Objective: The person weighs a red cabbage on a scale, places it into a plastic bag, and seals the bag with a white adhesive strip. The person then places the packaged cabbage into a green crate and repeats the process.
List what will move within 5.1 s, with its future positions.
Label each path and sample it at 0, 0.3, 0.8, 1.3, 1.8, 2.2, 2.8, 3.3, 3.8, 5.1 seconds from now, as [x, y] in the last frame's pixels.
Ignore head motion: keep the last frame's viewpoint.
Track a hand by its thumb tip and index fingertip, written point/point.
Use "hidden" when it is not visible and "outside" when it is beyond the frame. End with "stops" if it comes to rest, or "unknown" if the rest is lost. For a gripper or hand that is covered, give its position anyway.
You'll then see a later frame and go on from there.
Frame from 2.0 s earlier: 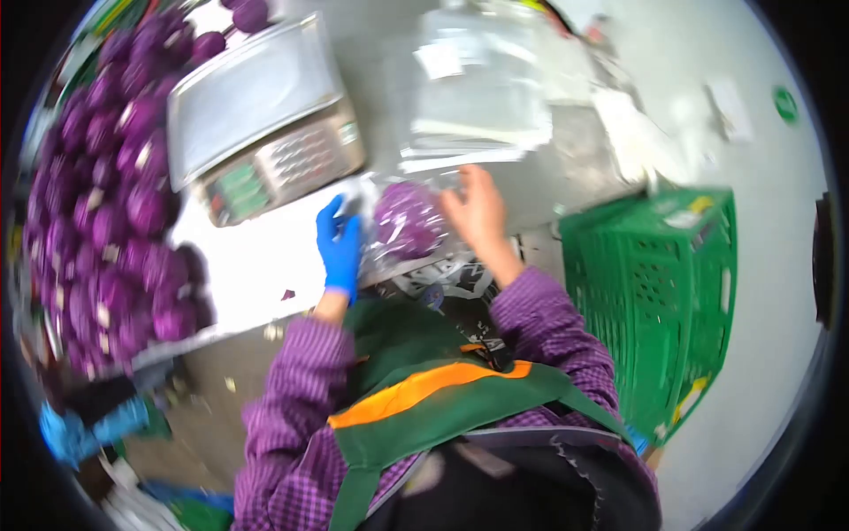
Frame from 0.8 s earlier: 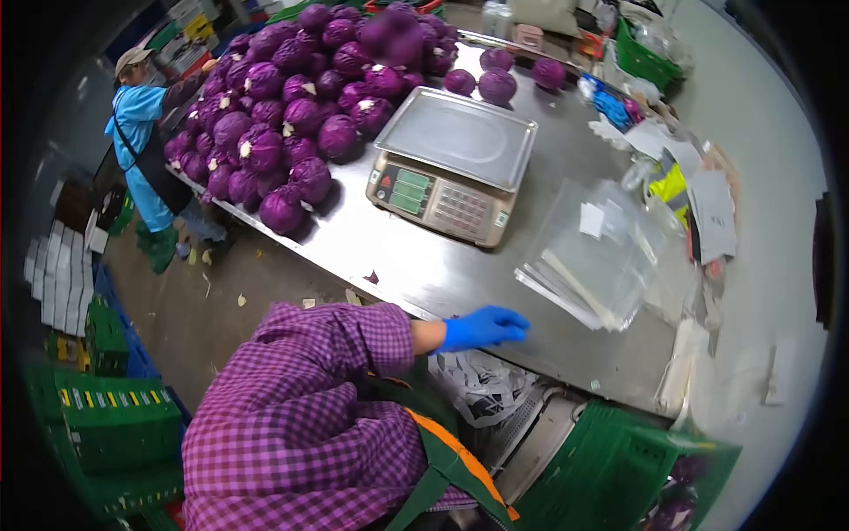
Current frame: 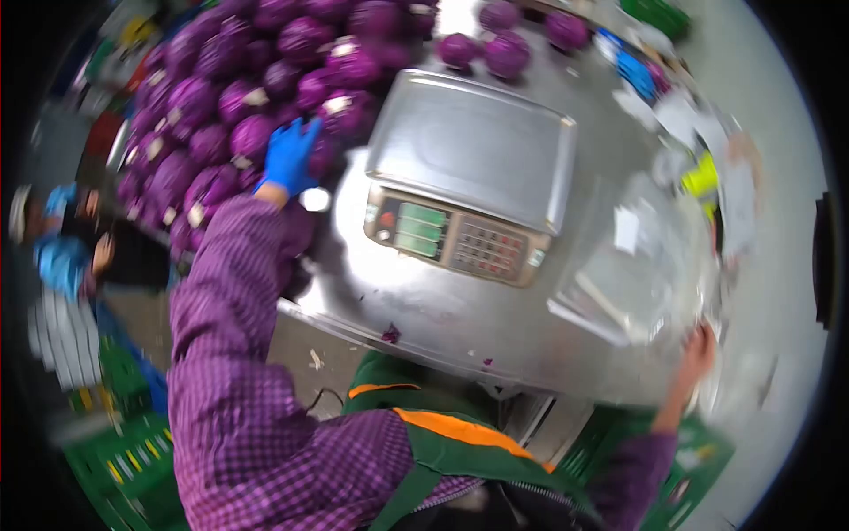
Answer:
red cabbage: [313, 154] [317, 133] [483, 162] [461, 154] [461, 154] [461, 154] [461, 154] [479, 223] [566, 377] [544, 369]
clear plastic bag: hidden hidden [599, 300] [594, 344] [495, 402] [505, 402] [477, 270] [475, 237] [562, 400] [530, 423]
left hand: [316, 175]/[320, 119] [331, 160]/[306, 104] [475, 211]/[554, 171] [577, 335]/[570, 330] [533, 391]/[525, 393] [505, 367]/[528, 345] [435, 211]/[442, 200] [441, 181]/[460, 172] [587, 375]/[596, 369] [471, 444]/[474, 443]
right hand: [696, 338]/[701, 325] [608, 290]/[611, 284] [614, 303]/[609, 302] [604, 357]/[606, 343] [612, 378]/[643, 325] [575, 334]/[568, 312] [540, 211]/[535, 206] [542, 192]/[539, 198] [552, 435]/[563, 425] [477, 463]/[484, 459]

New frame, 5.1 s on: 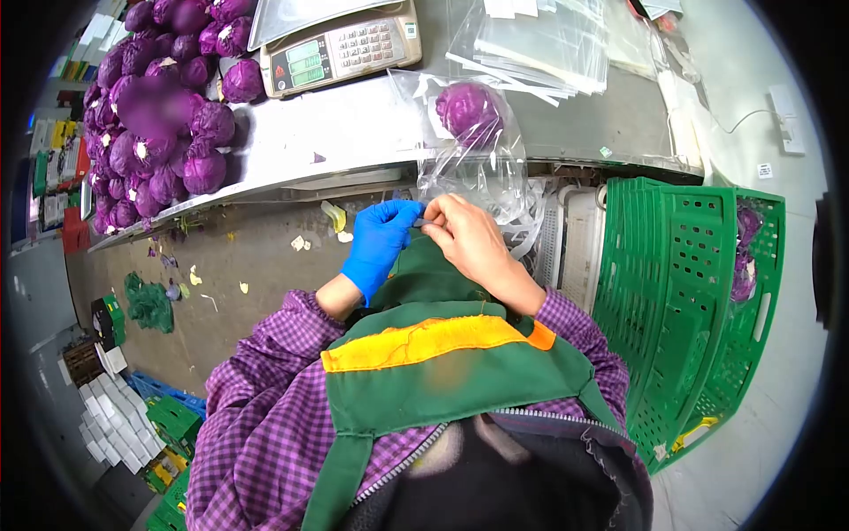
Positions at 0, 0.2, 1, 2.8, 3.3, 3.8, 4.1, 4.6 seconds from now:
clear plastic bag: [467, 149] [471, 150] [468, 119] hidden hidden hidden hidden hidden
red cabbage: [233, 36] [233, 36] [233, 36] [233, 36] [230, 40] [204, 29] outside outside
clear plastic bag: hidden hidden hidden hidden hidden [500, 43] [502, 27] [438, 17]
left hand: [413, 209]/[420, 211] [431, 223]/[437, 225] [415, 148]/[429, 144] [536, 117]/[537, 89] [229, 36]/[218, 48] [209, 29]/[201, 31] outside [407, 41]/[402, 48]
right hand: [430, 229]/[436, 221] [446, 244]/[455, 237] [516, 163]/[514, 153] [770, 306]/[776, 312] [771, 223]/[770, 219] [511, 45]/[511, 44] [520, 30]/[523, 39] [422, 38]/outside

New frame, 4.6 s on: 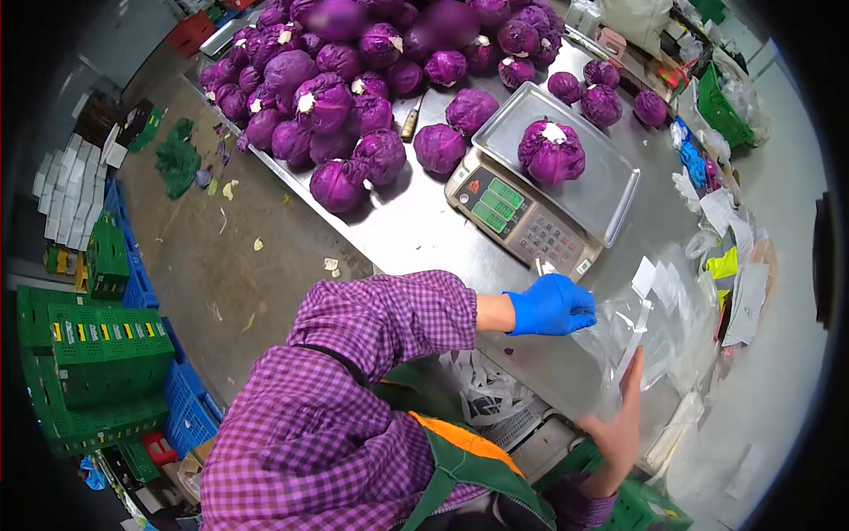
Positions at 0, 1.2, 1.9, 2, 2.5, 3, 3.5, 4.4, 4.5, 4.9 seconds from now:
red cabbage: [550, 151] [557, 146] [588, 275] [586, 307] [565, 348] [556, 358] stops
clear plastic bag: [621, 332] [543, 184] [575, 278] [576, 303] [543, 351] [528, 366] [540, 387] [552, 391] [551, 397] [539, 406]
white adhesive backing strip: hidden hidden hidden hidden hidden [506, 405] [491, 433] [559, 453] [569, 455] [550, 524]
left hand: [590, 325]/[581, 321] [540, 121]/[538, 115] [586, 218]/[594, 223] [601, 251]/[610, 256] [545, 381]/[561, 351] [515, 356]/[511, 349] [474, 402]/[475, 399] [495, 420]/[493, 424] [503, 430]/[499, 437] [477, 380]/[472, 394]
right hand: [606, 385]/[637, 348] [597, 167]/[582, 172] [606, 315]/[616, 320] [579, 358]/[588, 355] [531, 402]/[549, 390] [525, 427]/[530, 414] [507, 444]/[520, 433] [498, 441]/[500, 440] [504, 449]/[502, 451] [565, 516]/[574, 508]

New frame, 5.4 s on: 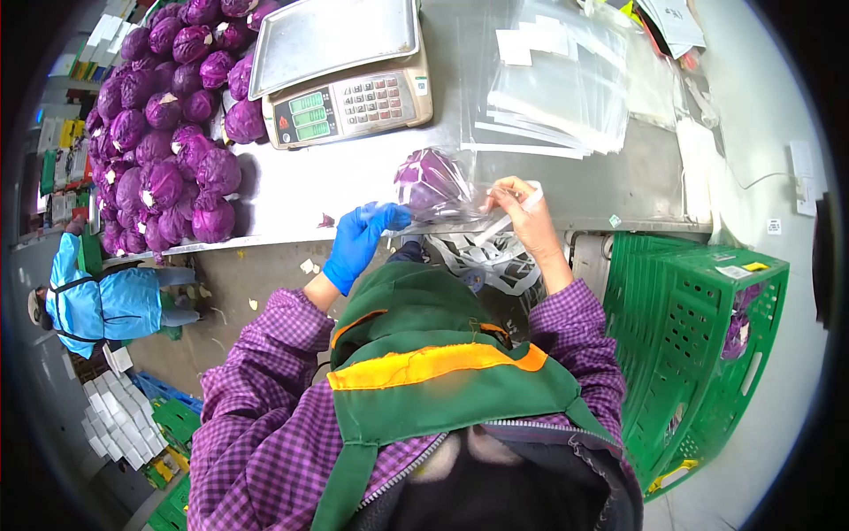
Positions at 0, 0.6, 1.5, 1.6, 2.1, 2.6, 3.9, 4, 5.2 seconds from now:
red cabbage: [428, 183] [417, 175] [414, 154] [400, 160] [671, 297] [706, 396] hidden hidden hidden
clear plastic bag: [435, 192] [421, 175] [421, 162] [407, 168] [668, 304] [705, 396] hidden hidden hidden
white adhesive backing strip: [515, 212] [499, 169] hidden hidden hidden hidden hidden hidden hidden
knife with wooden handle: hidden hidden hidden hidden hidden [491, 127] [633, 163] stops
clear plastic bag: hidden hidden hidden hidden hidden hidden [492, 85] [494, 97] [274, 199]
left hand: [390, 213]/[402, 212] [372, 140]/[385, 146] [245, 119]/[261, 109] [225, 111]/[233, 114] [223, 86]/[224, 88] [528, 111]/[527, 97] [481, 96]/[501, 94] [454, 93]/[467, 89] [233, 208]/[242, 192]
right hand: [492, 199]/[489, 195] [494, 138]/[487, 153] [424, 152]/[416, 142] [417, 160]/[410, 150] [645, 315]/[669, 300] [724, 412]/[714, 398] [524, 150]/[522, 124] [527, 144]/[524, 118] [260, 106]/[262, 121]

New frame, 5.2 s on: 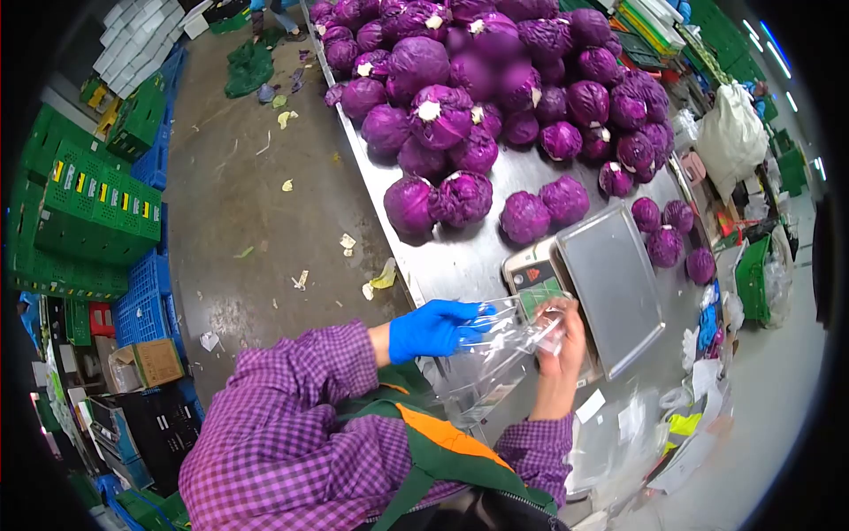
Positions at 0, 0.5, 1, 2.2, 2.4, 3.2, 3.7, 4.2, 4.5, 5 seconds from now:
red cabbage: [440, 117] [441, 116] [488, 189] [514, 433] [514, 433] [514, 433] [514, 433] [516, 433] [516, 435] [523, 499]
clear plastic bag: [494, 352] [436, 151] [482, 192] [480, 466] [472, 473] [474, 473] [488, 470] [520, 443] [522, 446] [525, 518]
left hand: [473, 304]/[490, 307] [415, 98]/[411, 89] [464, 127]/[484, 129] [449, 454]/[466, 429] [434, 449]/[426, 451] [403, 458]/[429, 446] [472, 446]/[487, 451] [536, 417]/[535, 416] [539, 426]/[576, 402] [543, 492]/[539, 488]
right hand: [573, 305]/[558, 307] [492, 105]/[491, 108] [548, 154]/[542, 146] [460, 504]/[487, 501] [448, 520]/[468, 517] outside [506, 491]/[513, 484] [561, 454]/[550, 453] [548, 462]/[559, 458] outside/[532, 519]

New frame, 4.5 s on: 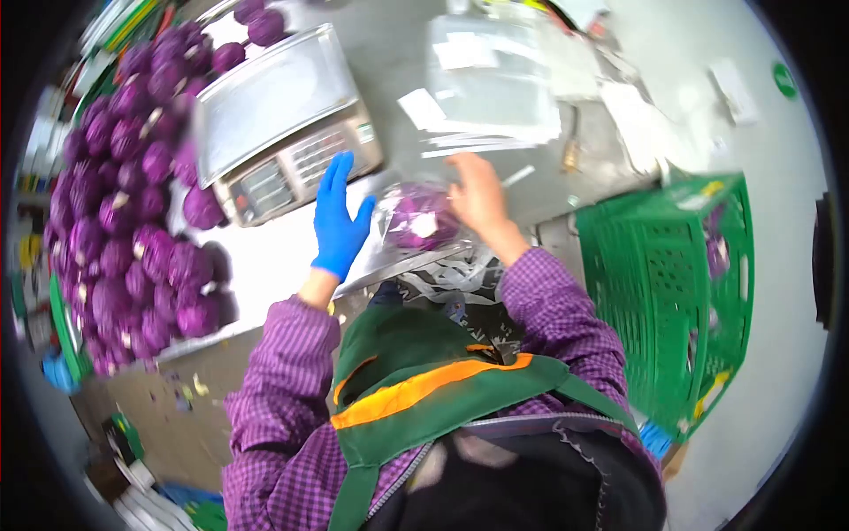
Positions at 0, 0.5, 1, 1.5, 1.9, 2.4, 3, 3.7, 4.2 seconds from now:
red cabbage: [422, 218] [508, 219] [739, 310] hidden hidden hidden hidden hidden hidden
clear plastic bag: [422, 219] [528, 229] [740, 308] hidden hidden hidden hidden hidden hidden
red cabbage: [156, 329] [156, 329] [156, 329] [156, 329] [156, 329] [156, 329] [118, 307] [147, 313] [157, 323]
clear plastic bag with label: hidden hidden [484, 163] [468, 292] [255, 347] [169, 358] [134, 326] [149, 339] [152, 345]
left hand: [383, 203]/[348, 158] [464, 212]/[482, 203] [463, 183]/[459, 176] [494, 273]/[504, 243] [257, 350]/[264, 322] [141, 376]/[137, 357] [121, 324]/[120, 316] [120, 343]/[116, 332] [129, 358]/[130, 349]
right hand: [458, 180]/[453, 165] [574, 226]/[547, 208] [761, 325]/[750, 315] [554, 290]/[541, 267] [255, 316]/[241, 312] [153, 313]/[155, 305] [97, 294]/[93, 290] [129, 292]/[131, 290] [136, 301]/[136, 300]

